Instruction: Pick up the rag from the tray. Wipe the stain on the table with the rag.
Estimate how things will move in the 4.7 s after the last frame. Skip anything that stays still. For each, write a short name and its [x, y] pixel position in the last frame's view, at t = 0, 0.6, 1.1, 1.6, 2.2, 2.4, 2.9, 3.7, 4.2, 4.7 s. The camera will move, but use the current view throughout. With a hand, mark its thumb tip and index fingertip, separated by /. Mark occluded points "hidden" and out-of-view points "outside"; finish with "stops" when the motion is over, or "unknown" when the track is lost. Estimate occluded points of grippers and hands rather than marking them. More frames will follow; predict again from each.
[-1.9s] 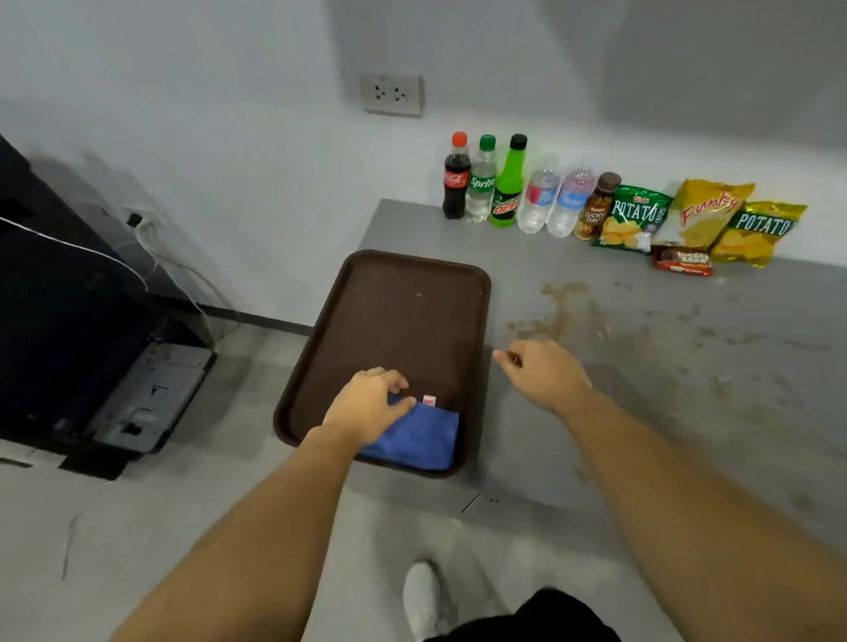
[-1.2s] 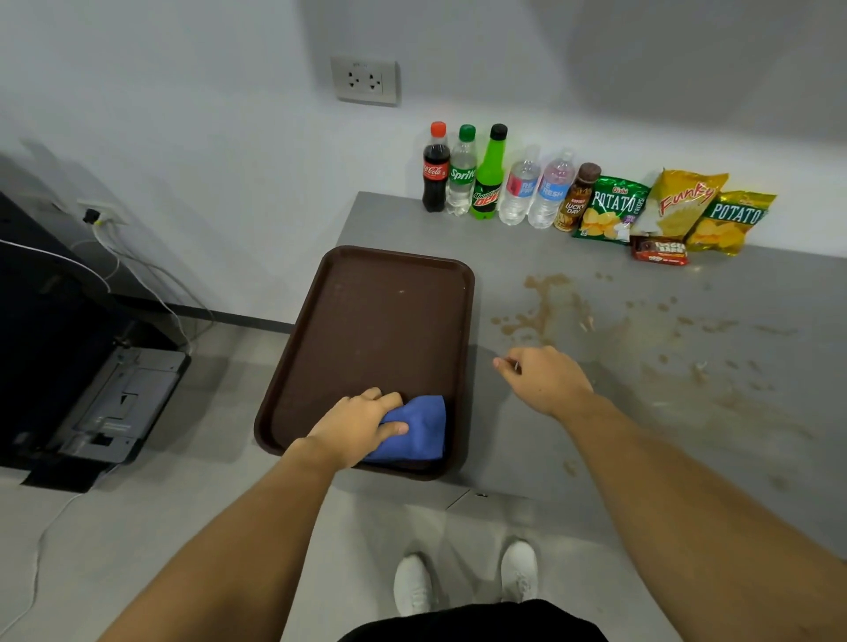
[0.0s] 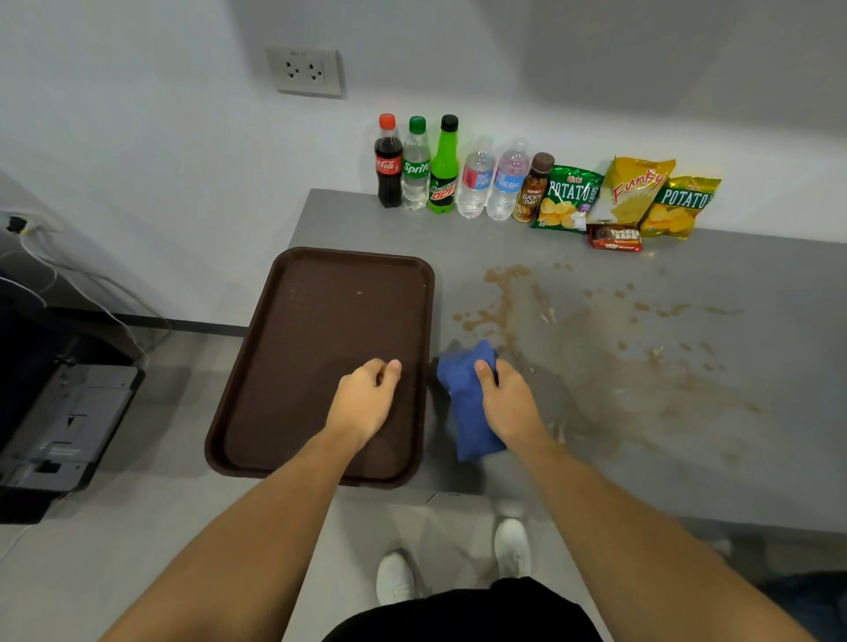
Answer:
blue rag: [472, 400] [485, 409] [487, 403] [531, 376] [507, 419] [508, 383] [553, 394] [495, 330] [532, 365] [496, 321]
left hand: [391, 360]/[392, 382] [405, 355]/[403, 370] [422, 344]/[418, 360] [425, 349]/[421, 364] [428, 348]/[423, 363] [435, 346]/[430, 360] [424, 348]/[417, 362] [417, 322]/[412, 336] [459, 318]/[453, 329] [478, 351]/[470, 334]
right hand: [482, 362]/[479, 377] [483, 404]/[495, 366] [456, 400]/[450, 366] [512, 370]/[517, 335] [478, 419]/[481, 377] [480, 380]/[481, 345] [530, 388]/[533, 352] [473, 328]/[473, 297] [510, 363]/[515, 329] [474, 319]/[474, 290]

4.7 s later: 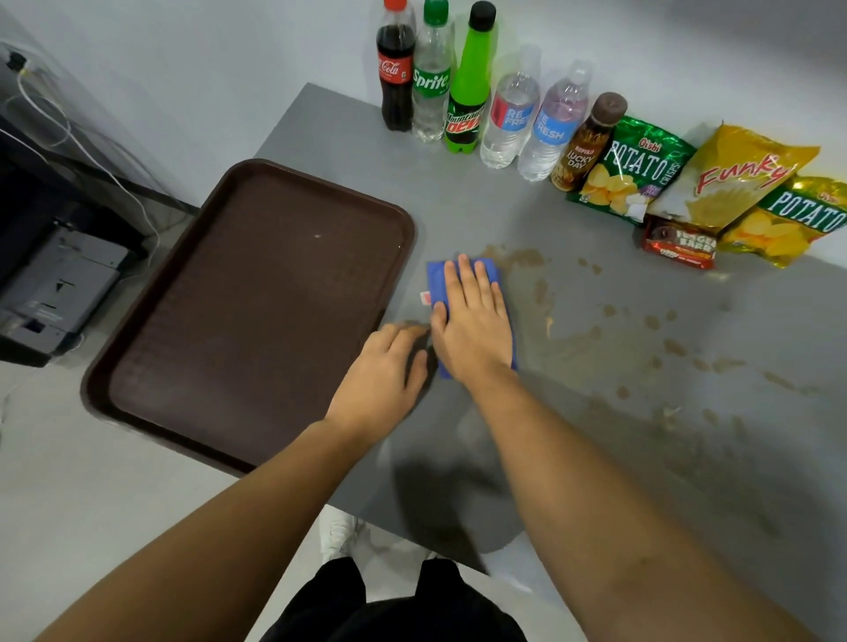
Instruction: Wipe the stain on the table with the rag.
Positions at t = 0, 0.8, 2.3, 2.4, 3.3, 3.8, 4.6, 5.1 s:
blue rag: [470, 316] [476, 311] [539, 277] [556, 277] [510, 359] [562, 406] [542, 392] [520, 513]
left hand: [422, 354]/[423, 328] [434, 371]/[414, 328] stops
right hand: [444, 306]/[458, 268] [451, 302]/[459, 264] [514, 264]/[534, 231] [531, 262]/[554, 231] [483, 345]/[503, 305] [537, 389]/[567, 352] [514, 377]/[539, 338] [491, 492]/[521, 449]

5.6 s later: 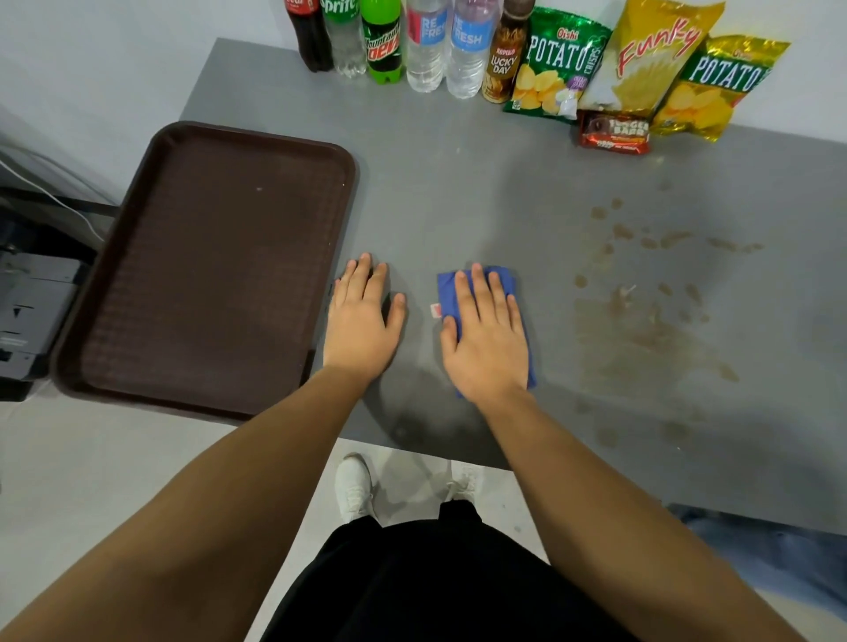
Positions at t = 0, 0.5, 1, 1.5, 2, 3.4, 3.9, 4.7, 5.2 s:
blue rag: [484, 330] [537, 406] [541, 339] [579, 410] [587, 362] [646, 409] [685, 349] [603, 310] [661, 347]
left hand: [396, 295]/[378, 265] [407, 316]/[398, 303] [435, 327]/[427, 310] [466, 337]/[456, 323] [496, 348]/[490, 311] [502, 346]/[490, 311] stops
right hand: [453, 321]/[470, 278] [506, 393]/[528, 347] [509, 327]/[526, 288] [547, 402]/[562, 353] [556, 352]/[571, 309] [611, 416]/[603, 366] [655, 346]/[647, 303] [574, 310]/[564, 268] [632, 343]/[636, 300]

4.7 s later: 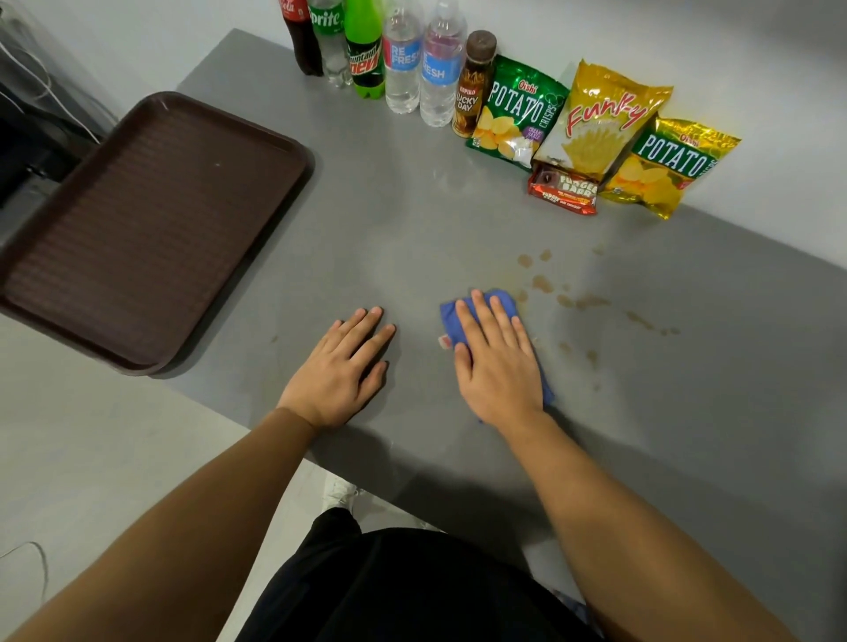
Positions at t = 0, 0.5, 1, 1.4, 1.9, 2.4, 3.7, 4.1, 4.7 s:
blue rag: [494, 352] [540, 404] [497, 343] [564, 320] [516, 341] [569, 292] [627, 320] [583, 320] [656, 373]
left hand: [383, 363]/[385, 325] [383, 360]/[386, 324] [431, 342]/[419, 299] stops
right hand: [464, 345]/[468, 303] [513, 392]/[531, 351] [464, 331]/[479, 291] [536, 308]/[555, 272] [483, 328]/[500, 288] [542, 274]/[566, 242] [606, 296]/[637, 270] [554, 303]/[573, 269] [629, 350]/[662, 323]

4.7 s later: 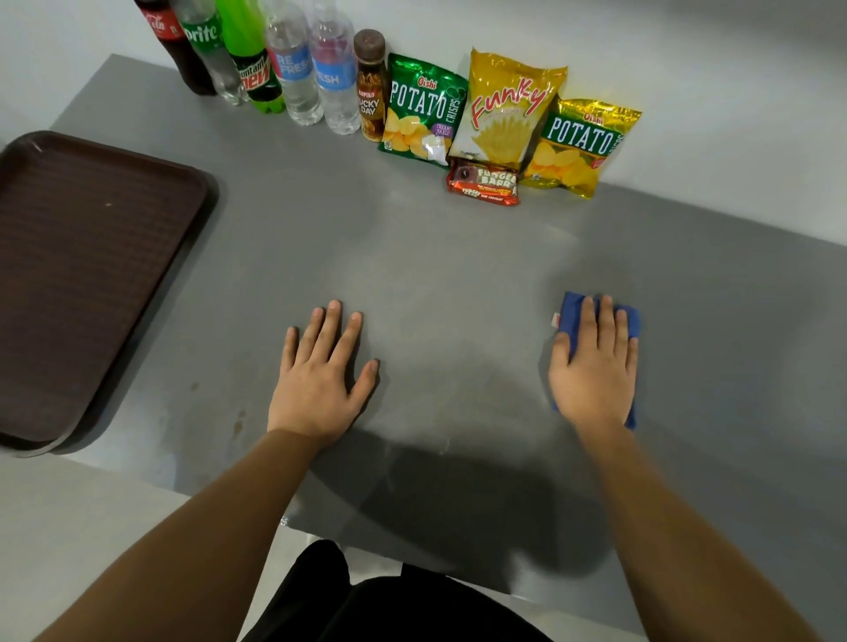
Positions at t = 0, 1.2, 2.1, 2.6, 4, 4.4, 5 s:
blue rag: [597, 357] [497, 408] [494, 440] [345, 457] [175, 432] [256, 376] [190, 401]
left hand: [368, 360]/[351, 313] [369, 361]/[350, 312] [316, 358]/[299, 341] [229, 364]/[224, 357] [217, 422]/[185, 377] [294, 370]/[272, 323] [236, 403]/[216, 347]
right hand: [568, 339]/[596, 306] [465, 398]/[482, 352] [461, 432]/[475, 383] [300, 466]/[306, 411] [382, 394]/[390, 366] [382, 397]/[394, 360] [382, 403]/[396, 358]

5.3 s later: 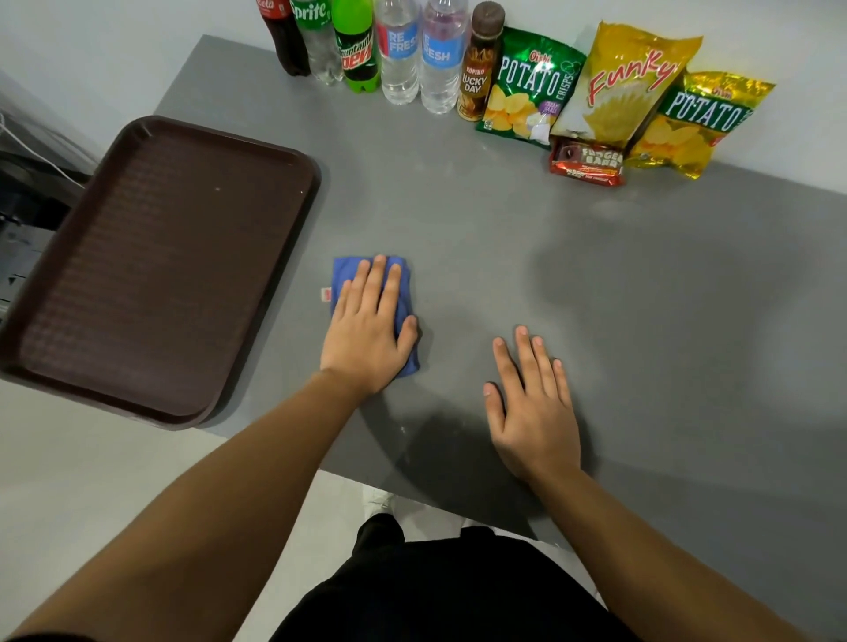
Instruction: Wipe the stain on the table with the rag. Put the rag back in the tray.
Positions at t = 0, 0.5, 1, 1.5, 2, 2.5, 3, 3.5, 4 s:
blue rag: [373, 315] [407, 401] [338, 349] [405, 369] [396, 378] [397, 380] [383, 381] [263, 314] [148, 334]
left hand: [409, 320]/[389, 271] [446, 410]/[432, 352] [375, 351]/[357, 298] [439, 382]/[433, 326] [356, 372]/[359, 342] [269, 385]/[277, 359] [274, 368]/[287, 343] [188, 301]/[244, 294] [84, 300]/[113, 313]
right hand: [496, 386]/[507, 342] [495, 385]/[508, 341] [497, 384]/[509, 341] [495, 383]/[506, 340] [457, 344]/[468, 332] [376, 348]/[401, 314] [368, 331]/[388, 330] [225, 266]/[248, 281] [194, 304]/[195, 308]

